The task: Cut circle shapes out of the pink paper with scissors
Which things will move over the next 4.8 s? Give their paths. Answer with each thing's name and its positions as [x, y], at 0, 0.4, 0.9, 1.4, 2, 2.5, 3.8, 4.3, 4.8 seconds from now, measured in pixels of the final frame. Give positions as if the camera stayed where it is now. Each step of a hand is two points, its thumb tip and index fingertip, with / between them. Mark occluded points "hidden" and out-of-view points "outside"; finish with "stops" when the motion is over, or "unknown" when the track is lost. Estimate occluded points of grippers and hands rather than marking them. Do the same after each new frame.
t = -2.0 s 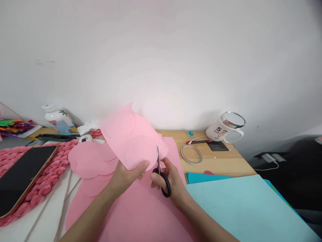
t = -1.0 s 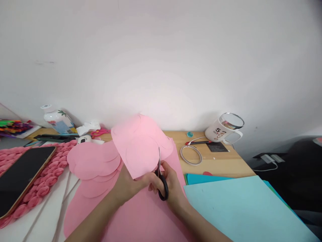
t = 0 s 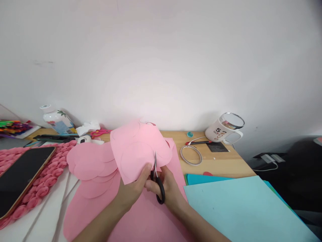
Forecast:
pink paper sheet with traced circles: [139, 149] [141, 150] [140, 149] [142, 147] [142, 147] [144, 146] [145, 146] [148, 148] [148, 147]
left hand: [152, 164]/[150, 169] [151, 164]/[153, 166] [151, 166]/[152, 173] [152, 164]/[150, 186] [152, 164]/[151, 185] [149, 163]/[146, 176] [149, 162]/[146, 178] [149, 164]/[149, 177] [149, 163]/[149, 182]
right hand: [142, 184]/[149, 164] [143, 184]/[150, 169] [144, 184]/[149, 168] [143, 182]/[150, 176] [145, 181]/[152, 186] [145, 182]/[152, 184] [144, 185]/[148, 171] [144, 184]/[154, 173] [148, 181]/[153, 180]

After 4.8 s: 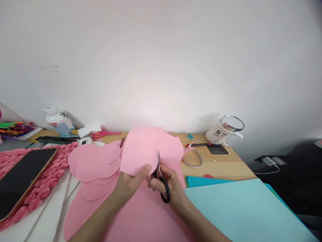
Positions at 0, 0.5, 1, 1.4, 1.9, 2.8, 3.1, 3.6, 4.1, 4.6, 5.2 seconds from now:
left hand: [151, 164]/[151, 184] [152, 167]/[151, 179] [150, 165]/[148, 180] [149, 163]/[147, 167] [148, 165]/[146, 165] [149, 166]/[144, 176] [148, 165]/[143, 170] [146, 165]/[140, 172] [144, 162]/[140, 171] [149, 165]/[144, 164] [150, 166]/[144, 169]

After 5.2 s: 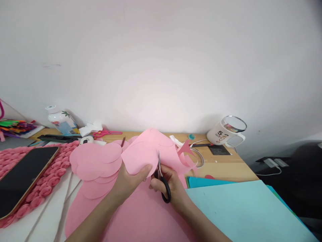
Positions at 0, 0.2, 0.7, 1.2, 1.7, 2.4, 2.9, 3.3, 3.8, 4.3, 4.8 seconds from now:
pink paper sheet with traced circles: [153, 151] [153, 149] [152, 149] [152, 149] [156, 150] [156, 149] [156, 147] [155, 150] [155, 149] [157, 148] [163, 147]
left hand: [151, 165]/[146, 168] [151, 165]/[146, 167] [150, 165]/[147, 163] [147, 162]/[142, 167] [152, 165]/[150, 158] [152, 165]/[147, 154] [151, 165]/[150, 158] [150, 165]/[150, 161] [148, 164]/[148, 162] [148, 162]/[146, 162] [147, 161]/[147, 158]

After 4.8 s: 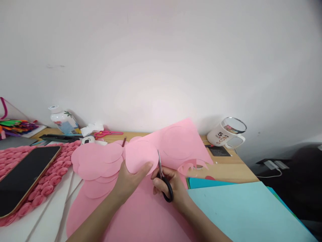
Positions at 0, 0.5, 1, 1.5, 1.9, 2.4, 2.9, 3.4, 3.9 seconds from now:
pink paper sheet with traced circles: [164, 147] [166, 151] [172, 154] [171, 155] [171, 155] [171, 156] [170, 157] [169, 157] [151, 149]
left hand: [149, 161]/[148, 158] [152, 166]/[150, 157] [152, 166]/[150, 156] [152, 165]/[151, 158] [151, 165]/[150, 159] [150, 162]/[146, 164] [148, 162]/[143, 167] [153, 164]/[152, 171] [142, 159]/[139, 167]
right hand: [150, 181]/[155, 185] [151, 184]/[160, 184] [151, 183]/[159, 182] [151, 182]/[158, 184] [152, 181]/[157, 182] [154, 180]/[159, 183] [155, 181]/[158, 185] [152, 183]/[155, 185] [155, 185]/[153, 163]

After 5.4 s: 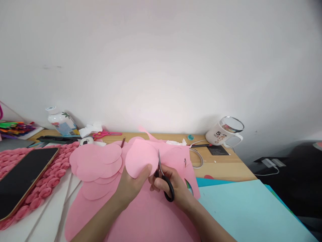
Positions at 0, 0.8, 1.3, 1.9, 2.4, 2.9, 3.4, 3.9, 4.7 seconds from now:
left hand: [153, 166]/[153, 179] [152, 166]/[148, 180] [151, 165]/[148, 179] [150, 162]/[145, 173] [152, 166]/[147, 174] [152, 166]/[146, 175] [149, 165]/[143, 176] [149, 162]/[144, 173] [153, 166]/[148, 171]

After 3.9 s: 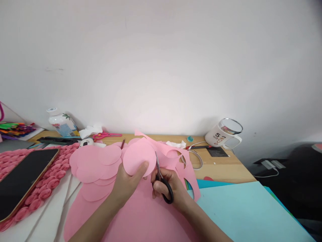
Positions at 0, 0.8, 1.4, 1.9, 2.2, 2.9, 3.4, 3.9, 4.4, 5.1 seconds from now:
left hand: [148, 164]/[143, 175] [152, 168]/[147, 173] [150, 167]/[142, 178] [148, 164]/[143, 172] [151, 167]/[145, 173] [151, 167]/[146, 172] [149, 167]/[143, 172] [147, 162]/[143, 170] [151, 165]/[147, 166] [148, 164]/[145, 163]
right hand: [153, 186]/[155, 188] [151, 185]/[156, 184] [154, 185]/[156, 185] [154, 185]/[157, 188] [151, 185]/[157, 184] [151, 184]/[157, 186] [154, 184]/[156, 184] [153, 185]/[155, 185] [151, 185]/[160, 183] [150, 185]/[156, 184]

